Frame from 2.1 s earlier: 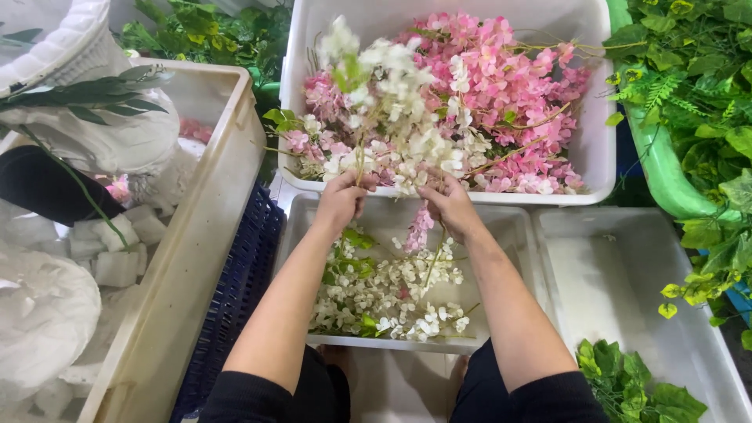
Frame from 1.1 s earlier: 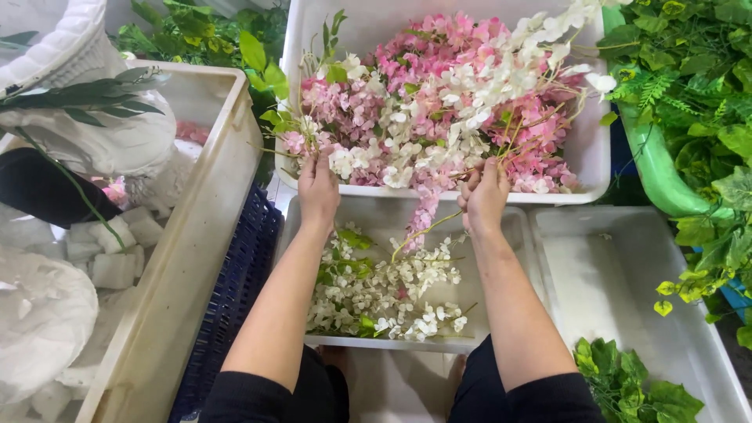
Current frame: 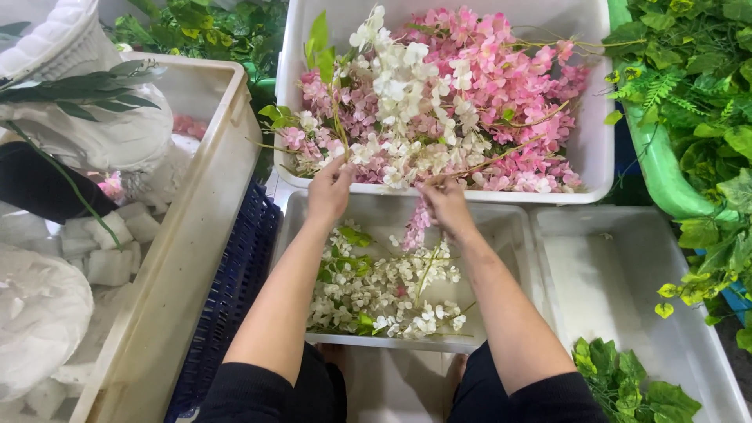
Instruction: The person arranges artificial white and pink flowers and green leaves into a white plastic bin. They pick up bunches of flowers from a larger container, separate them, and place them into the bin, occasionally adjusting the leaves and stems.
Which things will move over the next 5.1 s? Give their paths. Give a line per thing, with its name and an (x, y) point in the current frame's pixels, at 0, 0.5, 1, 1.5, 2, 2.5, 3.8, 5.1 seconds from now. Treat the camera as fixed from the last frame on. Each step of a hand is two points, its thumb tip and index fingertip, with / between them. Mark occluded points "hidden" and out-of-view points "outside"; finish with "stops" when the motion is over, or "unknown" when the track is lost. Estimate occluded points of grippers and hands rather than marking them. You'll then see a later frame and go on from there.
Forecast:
white artificial flower spray: (408, 108) (369, 117) (383, 95) (397, 89) (396, 94) (410, 105) (437, 155) (438, 234)
green leaf sprig: (322, 61) (301, 70) (291, 38) (304, 22) (326, 52) stops
left hand: (349, 168)/(347, 158) (367, 169)/(364, 166) (366, 166)/(371, 165) (362, 160)/(348, 150) (406, 183)/(399, 161) (394, 187)/(406, 181) (405, 236)/(401, 233) (437, 291)/(427, 281)
right hand: (419, 184)/(424, 181) (375, 200)/(379, 206) (394, 182)/(397, 183) (401, 181)/(405, 182) (402, 190)/(408, 189) (433, 180)/(421, 177) (429, 215)/(421, 196) (473, 176)/(473, 186)

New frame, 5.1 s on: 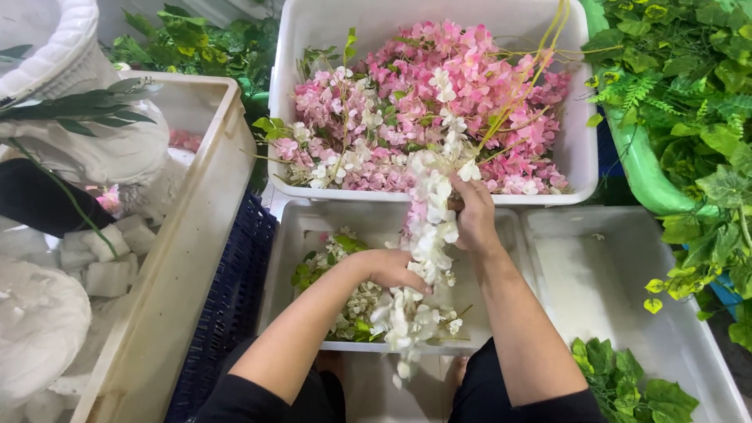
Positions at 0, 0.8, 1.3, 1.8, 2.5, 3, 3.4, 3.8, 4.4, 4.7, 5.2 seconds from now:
white artificial flower spray: (428, 235) (399, 254) (398, 251) (382, 248) (387, 260) (386, 262) (389, 263) (405, 266) (418, 267) stops
left hand: (428, 290)/(419, 281) (360, 175)/(372, 172) (348, 169)/(362, 160) (341, 170)/(354, 154) (325, 161)/(336, 147) (363, 172)/(375, 158) (377, 181)/(391, 171) (372, 182)/(379, 197) (381, 198)/(384, 209) (380, 205)/(382, 204) (377, 223)/(373, 216)
right hand: (460, 176)/(460, 187) (388, 231)/(397, 232) (430, 203)/(443, 219) (444, 181)/(432, 191) (451, 190)/(465, 193) (389, 223)/(389, 198) (399, 193)/(387, 208) (416, 184)/(412, 204) (430, 176)/(423, 196) (451, 167)/(438, 183) (483, 164)/(468, 177)

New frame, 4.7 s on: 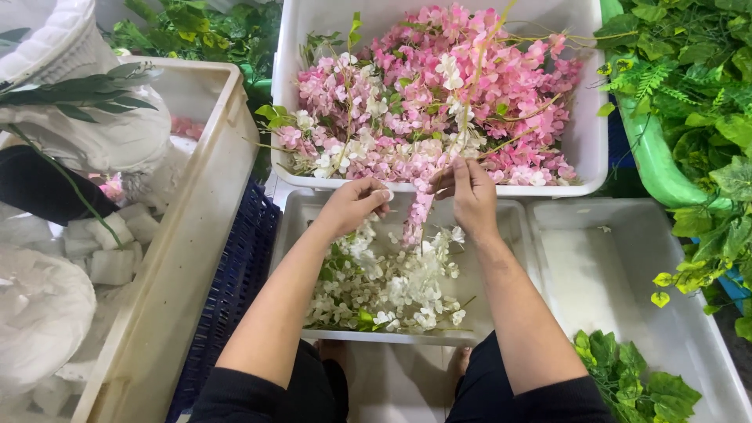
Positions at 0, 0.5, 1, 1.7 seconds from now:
left hand: (386, 196)/(388, 196) (382, 214)/(378, 208) (397, 213)/(400, 200) (392, 219)/(400, 204)
right hand: (459, 158)/(445, 175) (492, 156)/(475, 169) (421, 181)/(431, 170) (394, 215)/(388, 204)

